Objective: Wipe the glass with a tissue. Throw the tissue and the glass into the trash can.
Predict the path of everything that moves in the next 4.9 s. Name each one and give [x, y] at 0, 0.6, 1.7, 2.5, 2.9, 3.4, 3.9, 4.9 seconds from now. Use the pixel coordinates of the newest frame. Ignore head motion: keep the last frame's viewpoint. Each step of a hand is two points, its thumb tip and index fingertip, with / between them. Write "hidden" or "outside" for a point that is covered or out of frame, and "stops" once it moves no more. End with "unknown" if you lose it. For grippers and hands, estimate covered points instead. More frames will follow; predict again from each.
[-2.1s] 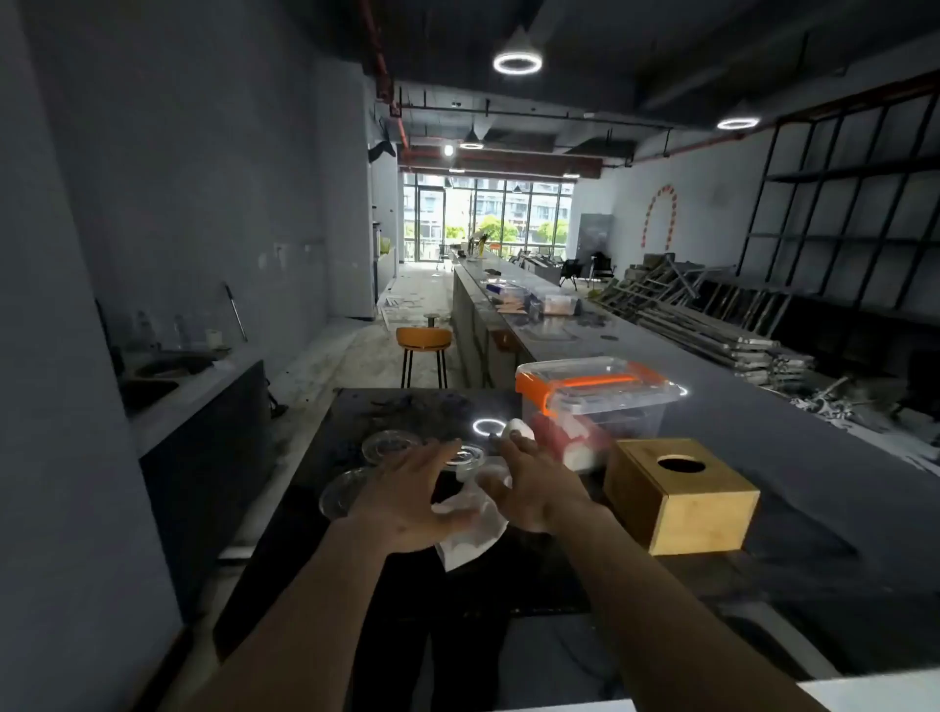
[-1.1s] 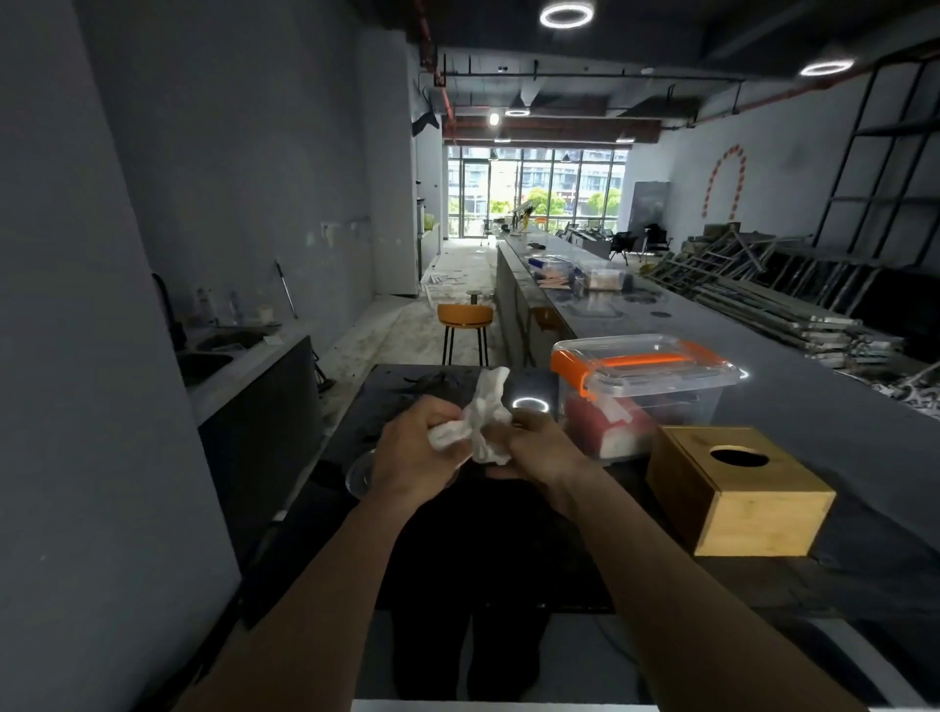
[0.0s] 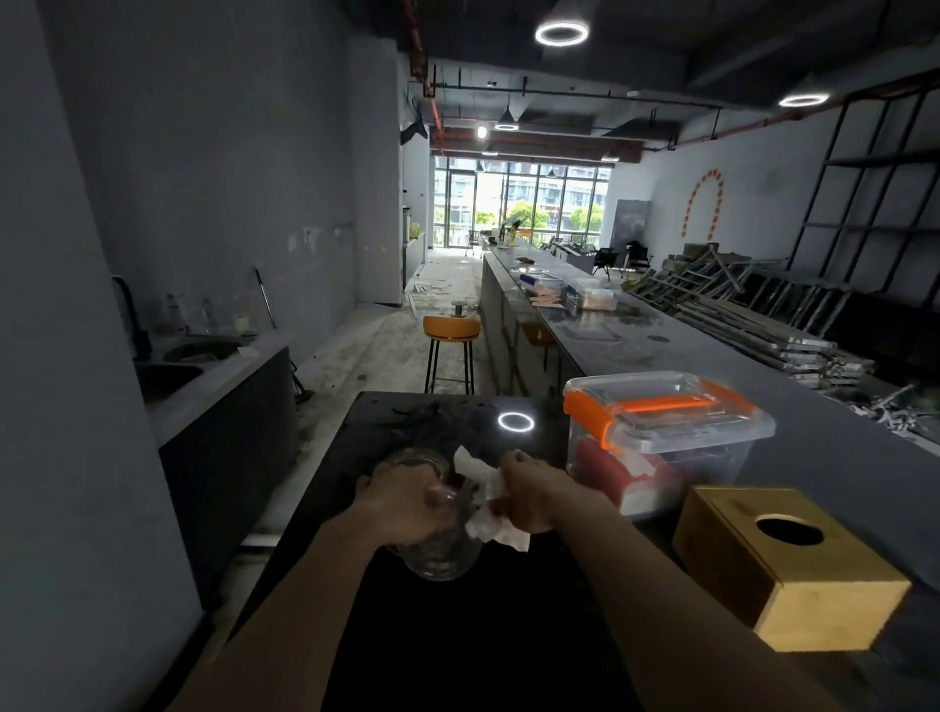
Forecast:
white paper tissue: [488, 501] [484, 493] [384, 483] [399, 470] [419, 497] [385, 550] [381, 575] outside
clear round plastic lids: [438, 540] [423, 552] [334, 510] [355, 485] [382, 491] [351, 539] [325, 572] outside
left hand: [452, 511]/[439, 506] [439, 543]/[442, 490] [331, 499]/[340, 454] [351, 476]/[354, 425] [394, 477]/[396, 425] [371, 527]/[378, 469] [351, 564]/[329, 507] outside
right hand: [492, 502]/[502, 465] [497, 509]/[493, 448] [388, 494]/[404, 460] [398, 477]/[407, 426] [403, 443]/[401, 452] [350, 486]/[368, 492] [361, 595]/[376, 518] outside

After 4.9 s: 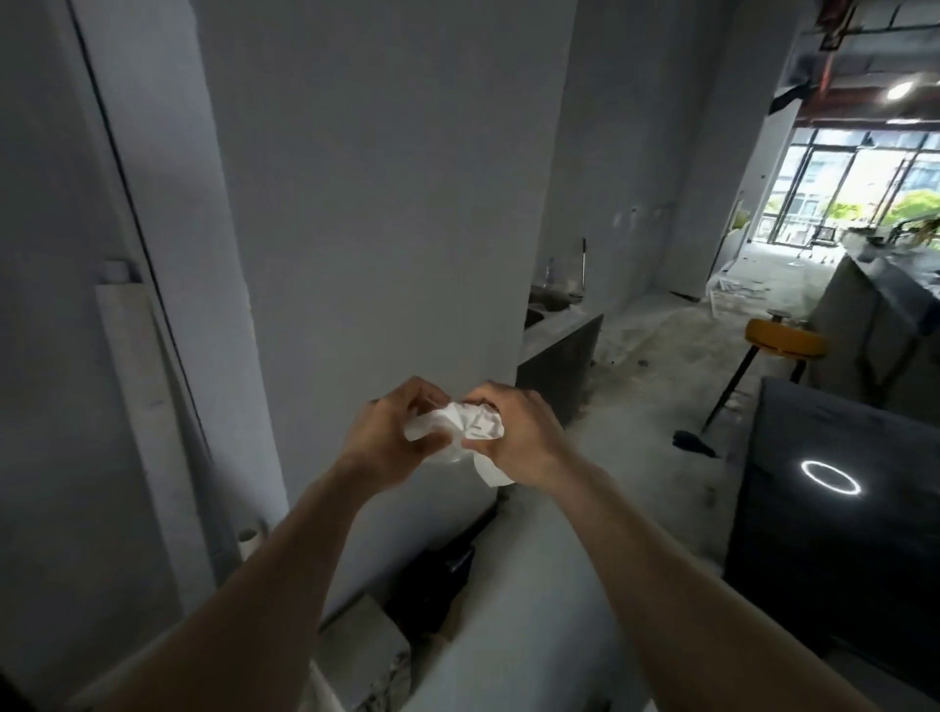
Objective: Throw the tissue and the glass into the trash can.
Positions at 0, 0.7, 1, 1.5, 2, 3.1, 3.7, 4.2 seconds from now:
white paper tissue: [464, 432] [453, 444] [450, 481] [442, 552] stops
clear round plastic lids: [445, 436] [452, 436] [449, 473] [441, 548] [436, 573] [436, 573] hidden hidden
left hand: [450, 440]/[444, 406] [445, 442]/[446, 425] [443, 477]/[443, 463] [441, 553]/[434, 543] [439, 580]/[424, 567] [438, 573]/[424, 554] [461, 499]/[449, 477] [489, 451]/[481, 419]
right hand: [460, 443]/[464, 409] [457, 447]/[458, 426] [455, 480]/[455, 464] [452, 557]/[446, 540] [442, 582]/[434, 555] [449, 569]/[439, 550] [465, 502]/[473, 485] [498, 459]/[514, 435]

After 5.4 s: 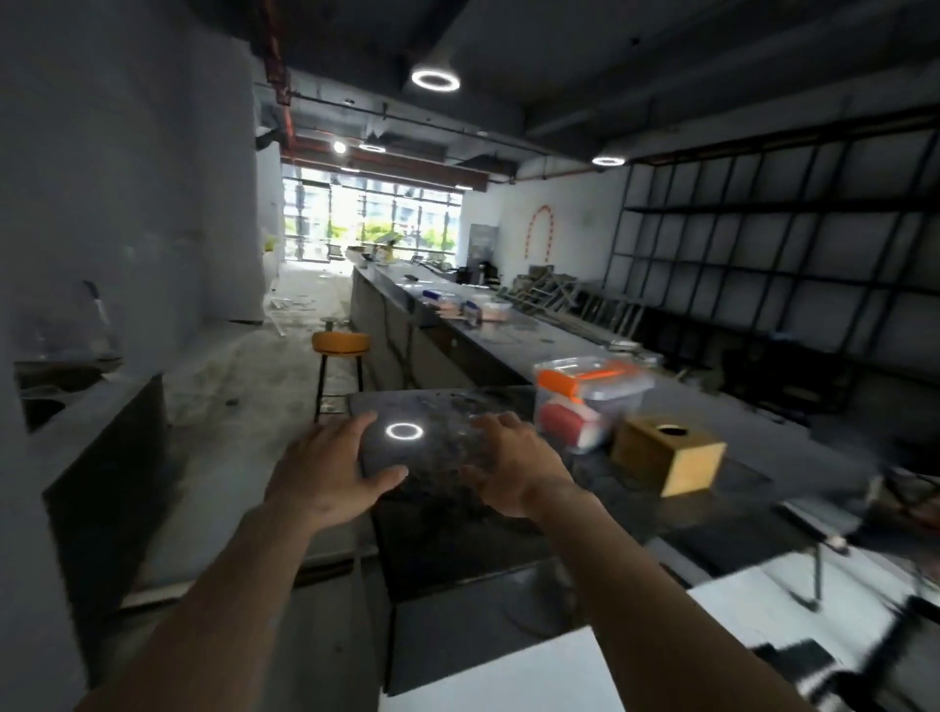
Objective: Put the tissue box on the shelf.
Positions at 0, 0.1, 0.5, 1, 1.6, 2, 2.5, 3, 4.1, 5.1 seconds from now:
wooden tissue box: [668, 454] [668, 454] [668, 454] [668, 454] [690, 451] [734, 461] outside hidden hidden hidden
left hand: [408, 468]/[374, 412] [493, 476]/[457, 421] [733, 500]/[676, 445] [669, 419]/[629, 423] [690, 427]/[674, 425] [735, 436]/[702, 439] outside unknown
right hand: [467, 469]/[472, 414] [551, 481]/[558, 427] [803, 522]/[808, 468] [744, 440]/[748, 441] [715, 422]/[709, 431] [768, 424]/[774, 433] outside unknown

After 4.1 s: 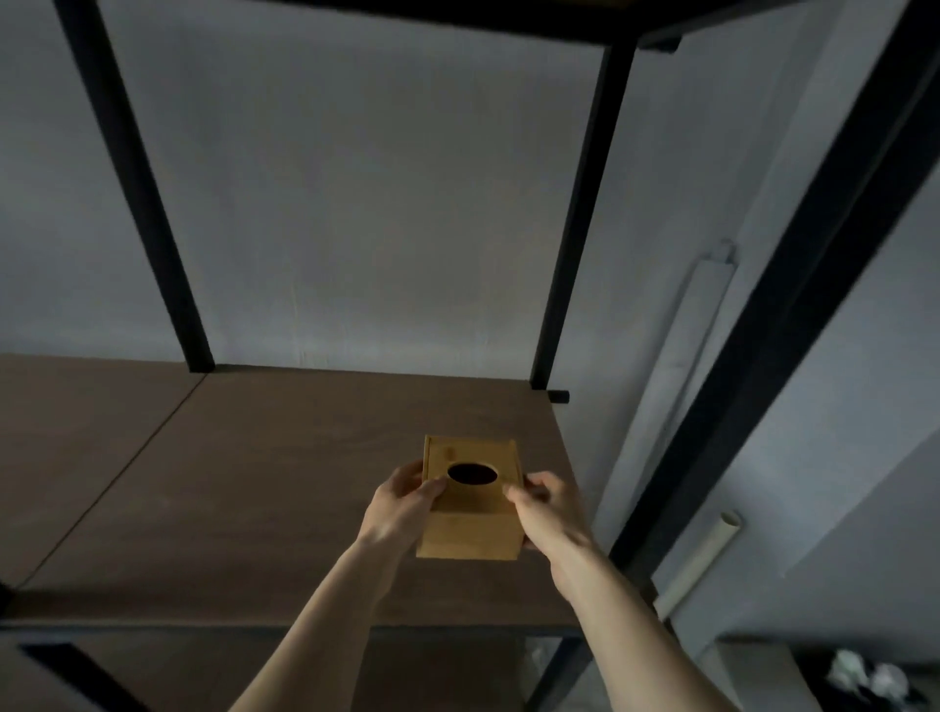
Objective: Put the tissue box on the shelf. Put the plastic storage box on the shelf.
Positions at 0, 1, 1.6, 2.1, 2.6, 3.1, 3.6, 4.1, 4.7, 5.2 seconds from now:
wooden tissue box: [472, 498] [476, 527] [486, 526] stops
left hand: [442, 476]/[432, 464] [452, 526]/[443, 506] [519, 592]/[490, 508] outside unknown
right hand: [506, 481]/[517, 478] [499, 519]/[514, 512] [533, 580]/[561, 524] outside unknown

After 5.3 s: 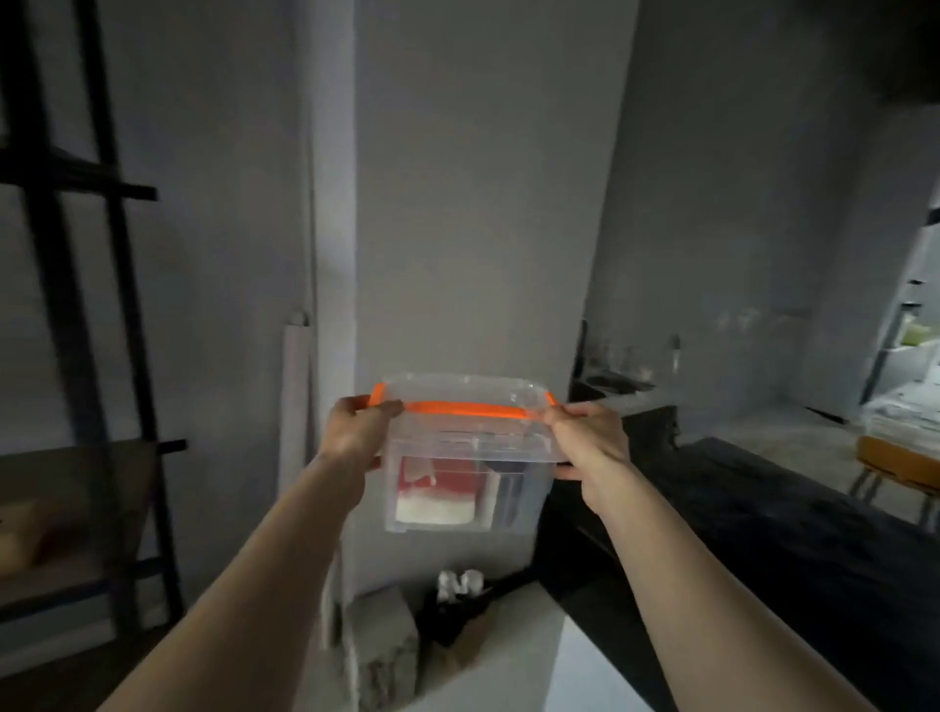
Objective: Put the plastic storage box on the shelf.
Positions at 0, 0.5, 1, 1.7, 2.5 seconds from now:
clear storage box with orange handle: [467, 451] outside outside outside outside
left hand: [399, 401]/[386, 398] outside outside outside outside
right hand: [536, 401]/[548, 413] outside outside outside outside

